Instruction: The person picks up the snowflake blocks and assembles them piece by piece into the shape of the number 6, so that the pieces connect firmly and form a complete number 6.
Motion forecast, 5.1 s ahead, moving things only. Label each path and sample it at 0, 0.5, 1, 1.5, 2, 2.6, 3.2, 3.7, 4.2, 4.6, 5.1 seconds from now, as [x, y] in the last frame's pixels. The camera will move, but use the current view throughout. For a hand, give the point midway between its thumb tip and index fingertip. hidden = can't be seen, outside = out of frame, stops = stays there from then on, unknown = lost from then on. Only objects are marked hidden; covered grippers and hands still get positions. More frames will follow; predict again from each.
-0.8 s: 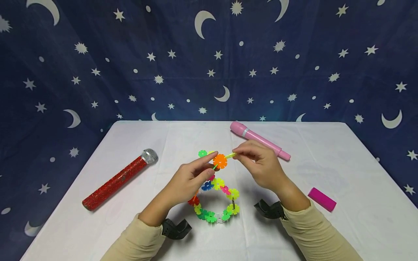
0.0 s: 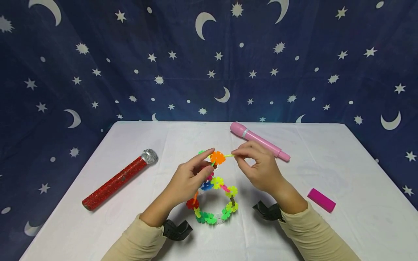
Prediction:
yellow snowflake block: [229, 156] [227, 158] [226, 159] [227, 161] [226, 161] [229, 160] [229, 160] [227, 160] [225, 160] [226, 164] [225, 163]
right hand: [235, 157] [232, 158] [231, 160] [233, 161] [232, 162] [233, 160] [231, 161] [229, 161] [229, 161] [216, 174] [218, 180]

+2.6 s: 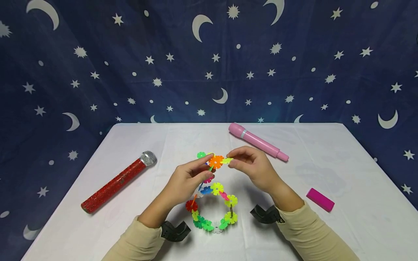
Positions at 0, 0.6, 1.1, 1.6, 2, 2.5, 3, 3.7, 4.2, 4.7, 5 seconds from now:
yellow snowflake block: [227, 161] [227, 160] [225, 161] [223, 160] [224, 165] [222, 164] [221, 161] [219, 161] [221, 164] [222, 164] [219, 167]
green snowflake block: hidden hidden hidden hidden hidden [213, 176] [233, 176] [231, 164] [235, 162] [234, 161] [230, 164]
orange snowflake block: hidden hidden hidden hidden [220, 158] [225, 158] [241, 159] hidden hidden hidden hidden
right hand: [231, 161] [229, 161] [227, 162] [227, 161] [215, 175] [216, 181] [236, 177] [235, 167] [239, 162] [238, 163] [235, 166]

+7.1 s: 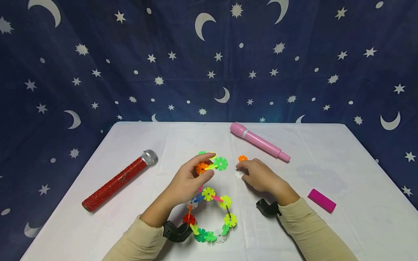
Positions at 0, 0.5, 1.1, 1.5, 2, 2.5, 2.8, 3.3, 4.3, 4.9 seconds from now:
white snowflake block: [239, 175] [234, 161] [231, 159] [229, 159] [229, 163] [229, 164] [228, 166] [223, 158] [226, 162] [225, 163]
orange snowflake block: [243, 159] [243, 159] [243, 159] [243, 159] [243, 159] [243, 159] [243, 159] [243, 159] [243, 162] [250, 167]
right hand: [242, 174] [238, 164] [236, 162] [235, 162] [234, 164] [234, 163] [232, 165] [242, 159] [244, 166] [248, 166]

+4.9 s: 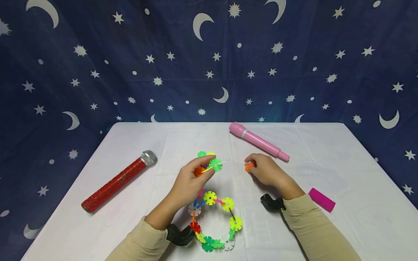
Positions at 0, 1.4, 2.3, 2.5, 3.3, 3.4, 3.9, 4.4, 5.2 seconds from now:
multicolored snowflake block assembly: [210, 202] [208, 202] [202, 198] [202, 198] [199, 200] [198, 200] [198, 201] [197, 201] [198, 206]
green snowflake block: [216, 165] [216, 168] [197, 160] [195, 161] [191, 164] [191, 165] [190, 164] [188, 165] [193, 169]
white snowflake block: [224, 162] [224, 165] [203, 155] [201, 155] [197, 158] [198, 159] hidden hidden [201, 165]
orange snowflake block: [250, 167] [234, 163] [208, 148] [207, 149] [203, 151] [204, 152] [203, 153] [202, 154] [208, 160]
yellow snowflake block: [211, 154] [211, 154] [211, 154] [211, 154] [217, 166] [218, 167] [220, 172] [223, 160] [219, 159]
left hand: [216, 165] [217, 168] [198, 161] [198, 160] [199, 160] [199, 157] [201, 155] [202, 156] [208, 161]
right hand: [248, 166] [235, 163] [227, 160] [219, 160] [218, 169] [219, 169] [221, 172] [227, 163] [222, 161]

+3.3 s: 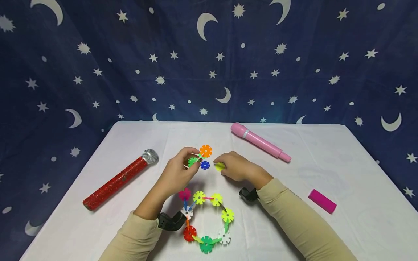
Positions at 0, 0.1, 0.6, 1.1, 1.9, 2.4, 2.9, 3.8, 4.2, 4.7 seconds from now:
white snowflake block: [200, 157] [200, 158] hidden hidden [204, 165] [204, 165] [204, 165] hidden hidden hidden
orange snowflake block: [206, 151] [206, 152] [205, 152] [205, 154] [211, 160] [210, 160] [211, 161] [203, 157] stops
yellow snowflake block: [219, 166] [220, 167] [223, 172] [227, 160] [224, 159] [221, 161] [222, 162] [213, 158] stops
blue snowflake block: [205, 165] [205, 165] [205, 165] [205, 165] [205, 165] [205, 165] [205, 165] [205, 165] [206, 168] [223, 179]
left hand: [201, 159] [201, 157] [204, 155] [204, 155] [211, 161] [211, 160] [211, 161] [203, 157] [203, 157] [205, 159]
right hand: [219, 168] [220, 169] [222, 172] [229, 163] [224, 161] [223, 162] [226, 162] [216, 167] [210, 173] [224, 179]

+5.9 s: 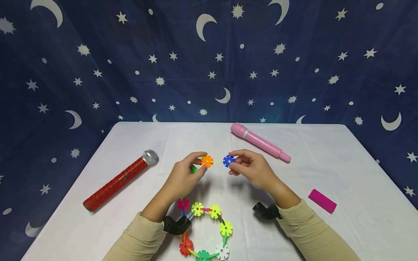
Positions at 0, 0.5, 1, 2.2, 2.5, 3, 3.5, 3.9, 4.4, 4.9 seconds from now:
yellow snowflake block: [217, 162] [217, 163] [217, 162] [209, 158] [209, 158] [209, 158] [209, 159] [210, 160] [212, 162] [213, 163]
blue snowflake block: [229, 161] [226, 163] [226, 164] [217, 157] [217, 156] [217, 158] [217, 159] [218, 160] [220, 162] [221, 163]
green snowflake block: [204, 153] [204, 153] [204, 153] [204, 153] [204, 153] [221, 171] [224, 178] [224, 185] [231, 173] [233, 164]
right hand: [231, 162] [228, 165] [228, 165] [214, 165] [208, 165] [228, 180] [227, 181] [225, 186] [232, 177] [236, 165]

